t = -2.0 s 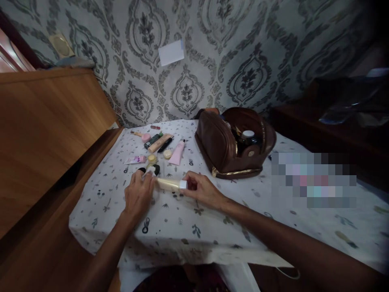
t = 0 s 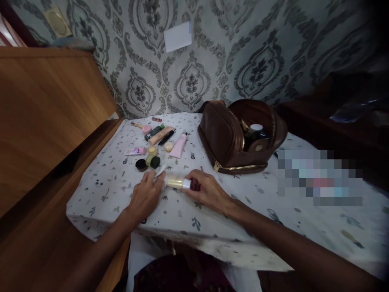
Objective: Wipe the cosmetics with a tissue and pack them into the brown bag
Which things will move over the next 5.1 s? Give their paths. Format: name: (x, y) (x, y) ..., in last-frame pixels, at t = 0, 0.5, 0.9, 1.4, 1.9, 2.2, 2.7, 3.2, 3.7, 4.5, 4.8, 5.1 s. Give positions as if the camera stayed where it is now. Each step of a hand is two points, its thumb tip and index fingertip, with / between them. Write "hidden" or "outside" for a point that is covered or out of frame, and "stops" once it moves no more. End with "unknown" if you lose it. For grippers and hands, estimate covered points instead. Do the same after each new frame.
cream tube with white cap: (174, 182) (174, 183) (176, 179) (182, 166) (180, 163) (187, 166) (201, 158) outside (261, 93) hidden hidden hidden
white tissue: (161, 172) (180, 175) (159, 158) (165, 144) (166, 149) (181, 146) (191, 149) (243, 126) (215, 148) (204, 155) (202, 155) (201, 156)
left hand: (158, 183)/(163, 172) (176, 185)/(180, 174) (160, 167)/(162, 157) (168, 157)/(168, 146) (165, 141)/(174, 152) (181, 133)/(180, 152) (191, 147)/(193, 152) (257, 120)/(242, 136) (220, 142)/(211, 153) (213, 153)/(208, 159) (211, 155)/(205, 157) (208, 156)/(201, 154)
right hand: (184, 188)/(186, 184) (183, 180)/(186, 184) (186, 175)/(188, 182) (194, 169)/(189, 174) (193, 180)/(185, 171) (186, 181)/(187, 175) (202, 170)/(200, 161) (374, 95)/(345, 99) (257, 100)/(256, 95) (230, 114)/(219, 113) unknown

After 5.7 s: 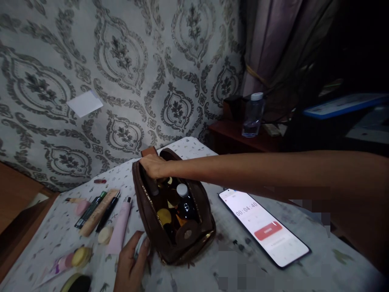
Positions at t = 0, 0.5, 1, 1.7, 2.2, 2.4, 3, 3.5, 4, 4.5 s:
white tissue: (140, 243) (141, 242) (140, 241) (115, 219) (122, 227) (122, 263) outside outside outside outside
pink tube with silver cap: (120, 225) (120, 225) (120, 225) (120, 224) (128, 242) (136, 268) outside outside outside outside
left hand: (148, 240)/(149, 232) (149, 240)/(150, 234) (145, 235)/(147, 249) (114, 220)/(113, 217) (129, 225)/(123, 213) (130, 254)/(122, 234) (104, 261)/outside (83, 277)/(113, 284) outside/(132, 274) outside
right hand: (149, 175)/(144, 171) (151, 172)/(146, 167) (148, 163)/(153, 168) outside outside/(131, 258) outside/(128, 264) outside outside outside outside

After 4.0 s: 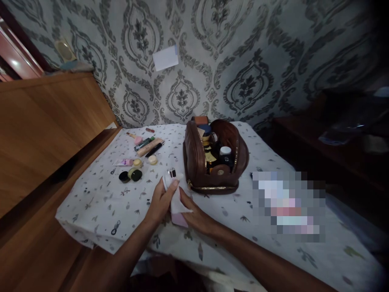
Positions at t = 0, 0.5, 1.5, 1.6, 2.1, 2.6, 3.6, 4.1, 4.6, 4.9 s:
white tissue: (175, 199) (162, 178) (152, 201) (151, 202) (173, 203) (158, 203) (141, 188) (141, 189) (152, 196) (143, 196)
pink tube with silver cap: (176, 202) (175, 187) (163, 193) (163, 194) (171, 197) (164, 195) (155, 200) (159, 199) stops
left hand: (177, 178)/(179, 176) (171, 183)/(167, 181) (157, 204)/(151, 196) (156, 203)/(152, 193) (176, 204)/(174, 190) (159, 204)/(157, 196) (136, 185)/(138, 190) (136, 193)/(143, 181) (151, 200)/(153, 189) (140, 204)/(143, 189)
right hand: (170, 206)/(167, 180) (176, 188)/(173, 187) (174, 190)/(174, 182) (174, 192)/(173, 187) (170, 197)/(176, 197) (171, 198)/(170, 190) (167, 199)/(168, 203) (166, 205)/(168, 199) (167, 206)/(168, 198) (170, 205)/(168, 198)

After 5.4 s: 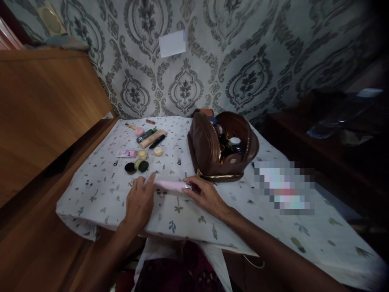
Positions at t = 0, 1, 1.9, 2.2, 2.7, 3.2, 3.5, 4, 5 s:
white tissue: (154, 182) (152, 184) (182, 176) (171, 176) (155, 172) (176, 172) (156, 164) (171, 176) (178, 182)
pink tube with silver cap: (171, 187) (168, 188) (165, 182) (171, 183) (171, 182) (171, 178) (173, 177) (175, 177) (167, 180)
left hand: (145, 188)/(152, 174) (149, 192)/(156, 180) (174, 197)/(185, 181) (166, 192)/(174, 177) (151, 190)/(160, 175) (168, 195)/(180, 179) (150, 186)/(160, 167) (170, 201)/(179, 187) (174, 197)/(182, 185)
right hand: (183, 189)/(182, 184) (181, 195)/(180, 188) (185, 189)/(184, 187) (184, 189)/(185, 188) (185, 191)/(182, 184) (184, 187)/(185, 187) (184, 182)/(186, 189) (183, 181)/(187, 188) (185, 191)/(182, 185)

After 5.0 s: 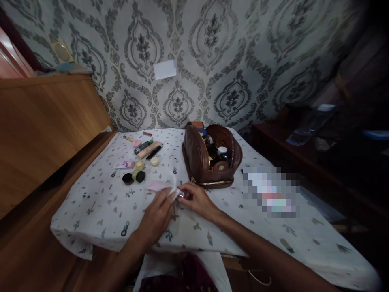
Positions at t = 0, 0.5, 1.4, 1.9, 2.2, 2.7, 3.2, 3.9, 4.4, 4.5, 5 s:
white tissue: (173, 189) (160, 188) hidden hidden hidden hidden (149, 202) (210, 172) (205, 190) (205, 190) (205, 198)
pink tube with silver cap: (163, 188) (168, 191) (166, 192) (169, 194) (164, 194) (165, 191) (168, 186) (262, 153) (214, 126) (209, 129) (204, 136)
left hand: (170, 204)/(177, 192) (161, 195)/(161, 180) (163, 196)/(157, 187) (171, 199)/(163, 191) (155, 197)/(149, 192) (151, 193)/(146, 197) (153, 186)/(151, 189) (211, 149)/(206, 150) (204, 181)/(209, 183) (204, 181)/(208, 182) (206, 186)/(206, 192)
right hand: (180, 198)/(176, 193) (178, 200)/(174, 191) (178, 198)/(175, 189) (179, 201)/(176, 192) (178, 199)/(175, 191) (181, 191)/(180, 185) (190, 190)/(187, 183) (252, 155)/(241, 148) (208, 128)/(211, 128) (204, 132)/(206, 129) (208, 138)/(203, 135)

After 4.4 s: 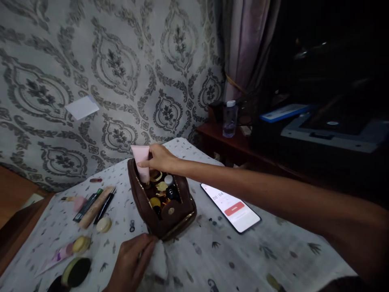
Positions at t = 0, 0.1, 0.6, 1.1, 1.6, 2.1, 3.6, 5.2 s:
white tissue: (158, 260) (159, 259) (165, 268) (165, 268) (164, 268) (166, 259) hidden hidden
pink tube with silver cap: (142, 162) (141, 166) (142, 173) (140, 168) (141, 171) stops
black tube with silver cap: (105, 206) (105, 206) (105, 206) (105, 206) (105, 206) (105, 206) (105, 206) (125, 254)
left hand: (153, 245)/(161, 242) (154, 243)/(161, 239) (160, 248)/(166, 252) (161, 248)/(165, 251) (161, 248)/(165, 254) (162, 247)/(166, 253) (90, 217)/(91, 217) unknown
right hand: (138, 166)/(143, 162) (138, 170)/(141, 165) (148, 173)/(143, 169) (143, 169)/(140, 167) (142, 169)/(139, 169) (141, 165)/(142, 163) (119, 266)/(116, 275) (119, 268)/(127, 267)

